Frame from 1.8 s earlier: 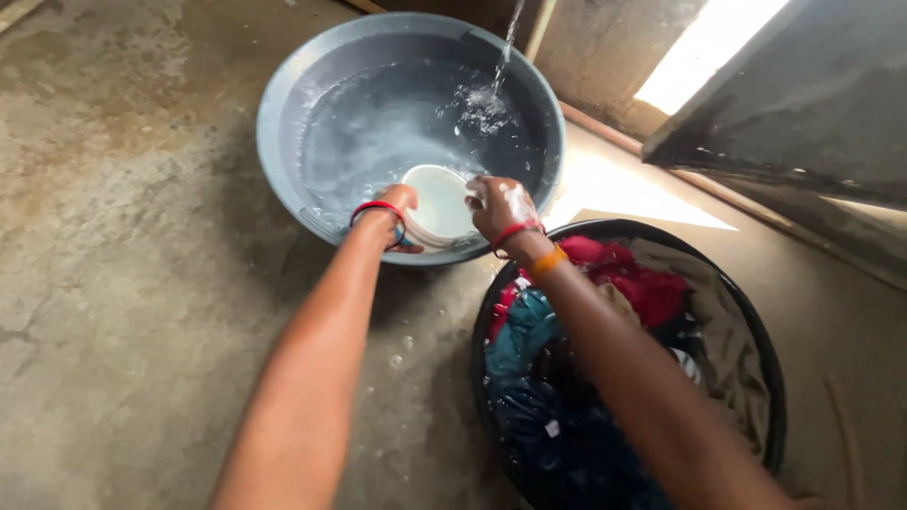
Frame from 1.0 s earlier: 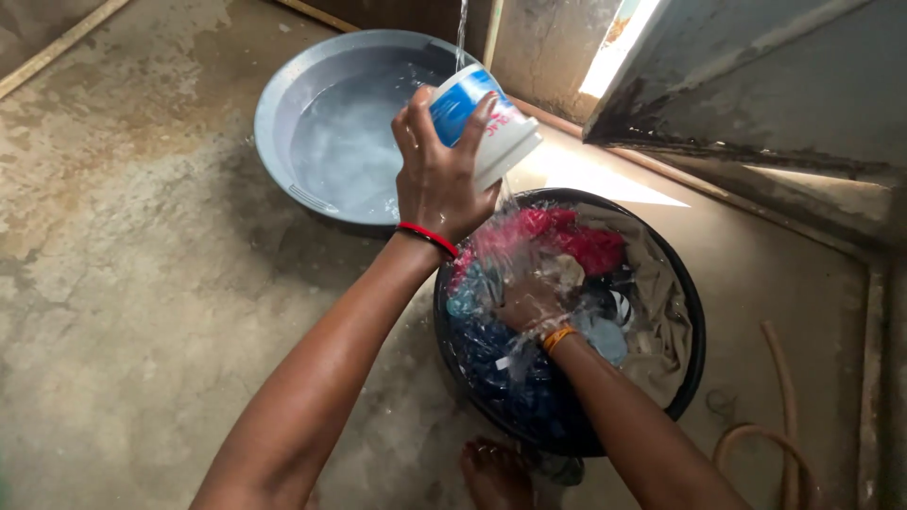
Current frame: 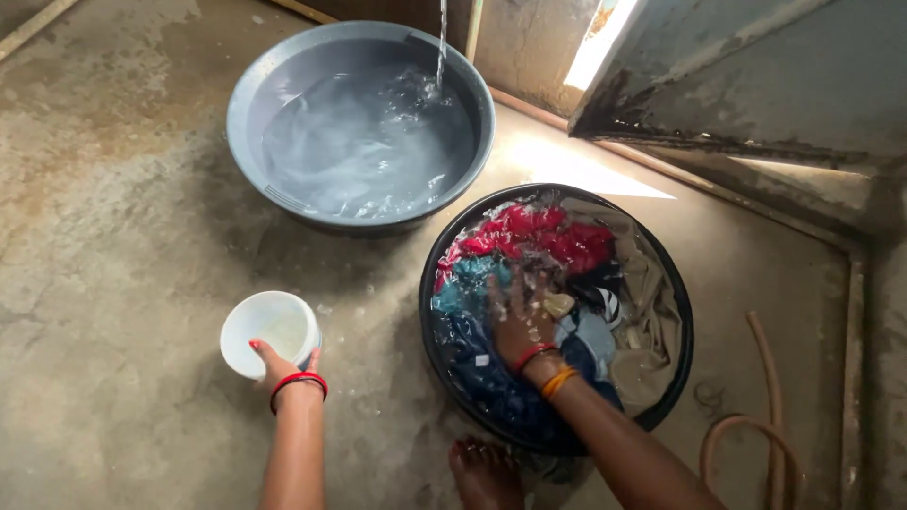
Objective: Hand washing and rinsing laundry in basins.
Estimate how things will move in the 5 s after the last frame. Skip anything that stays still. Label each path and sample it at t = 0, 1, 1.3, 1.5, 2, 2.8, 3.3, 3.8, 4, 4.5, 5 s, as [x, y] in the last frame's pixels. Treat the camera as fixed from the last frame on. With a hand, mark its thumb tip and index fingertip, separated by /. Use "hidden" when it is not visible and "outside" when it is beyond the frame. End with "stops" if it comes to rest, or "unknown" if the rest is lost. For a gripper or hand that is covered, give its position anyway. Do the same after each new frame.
white plastic tub with blue label: [271, 336] [298, 311] stops
teal garment: [469, 283] [517, 298] [511, 284] [511, 272] [524, 291] [511, 273] [623, 226] [548, 249] [486, 109] [384, 122] [384, 122]
brown, white and red patterned garment: [557, 302] [557, 302] [557, 302] [557, 302] [557, 302] [557, 302] hidden hidden hidden [522, 275] [595, 257]
left hand: [243, 364]/[273, 357] [506, 301]/[497, 280] [491, 269]/[487, 270] [514, 225]/[513, 234] [491, 299]/[491, 280] [495, 283]/[493, 276] [611, 233]/[598, 203] [535, 239]/[536, 256] [470, 88]/[444, 82] [494, 306]/[500, 279] [530, 291]/[536, 259]
right hand: [493, 320]/[493, 272] [548, 288]/[552, 264] [545, 317]/[533, 289] [535, 301]/[536, 273] [533, 282]/[542, 289] [502, 295]/[509, 276] [647, 242]/[608, 218] [540, 244]/[545, 236] [553, 155]/[524, 131] [519, 297]/[523, 283] [667, 223]/[694, 222]

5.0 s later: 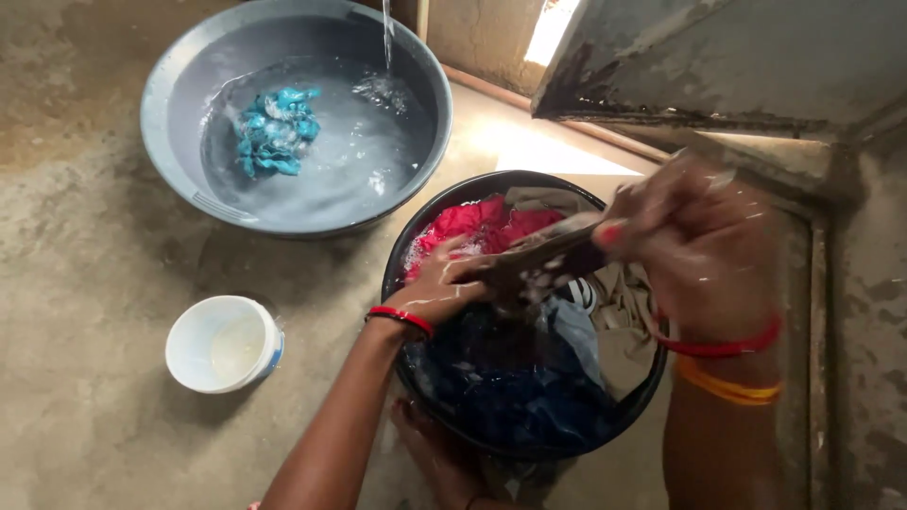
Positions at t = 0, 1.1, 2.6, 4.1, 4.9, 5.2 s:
brown, white and red patterned garment: [546, 262] [463, 228] [337, 87] stops
red garment: [479, 227] [479, 227] [541, 262] [338, 144] stops
dark brown-black garment: hidden hidden hidden [480, 294] [571, 242] [576, 196]
left hand: [486, 294]/[490, 257] [449, 179]/[455, 199] [516, 216]/[522, 202] [458, 277]/[440, 252] [514, 225]/[518, 193] [594, 167]/[597, 121]
right hand: [616, 230]/[646, 228] [457, 192]/[447, 151] [601, 229]/[570, 214] [487, 301]/[484, 290] [663, 206]/[656, 181] [580, 227]/[576, 196]

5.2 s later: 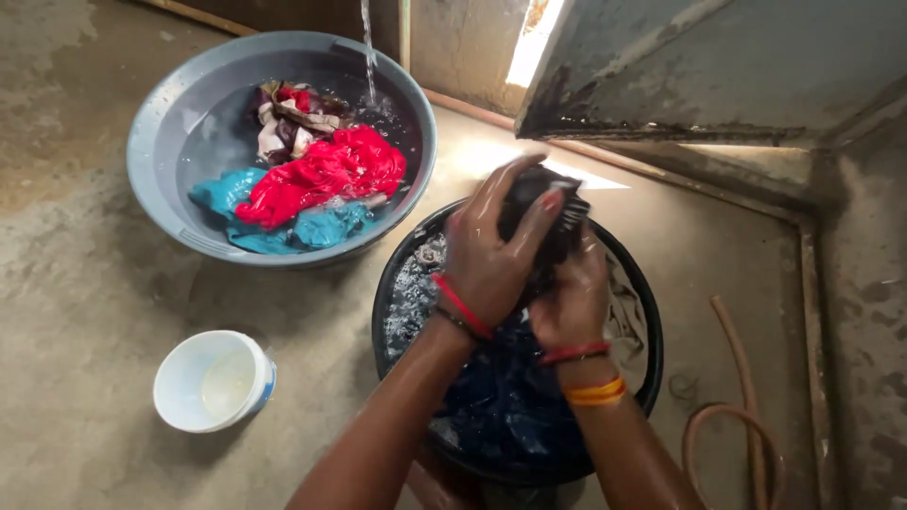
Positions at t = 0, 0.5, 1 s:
dark brown-black garment: [543, 220] [482, 281] [373, 146]
left hand: [550, 195]/[553, 152] [425, 241]/[485, 231] [366, 101]/[309, 90]
right hand: [552, 248]/[546, 219] [509, 263]/[518, 216] [424, 186]/[400, 143]

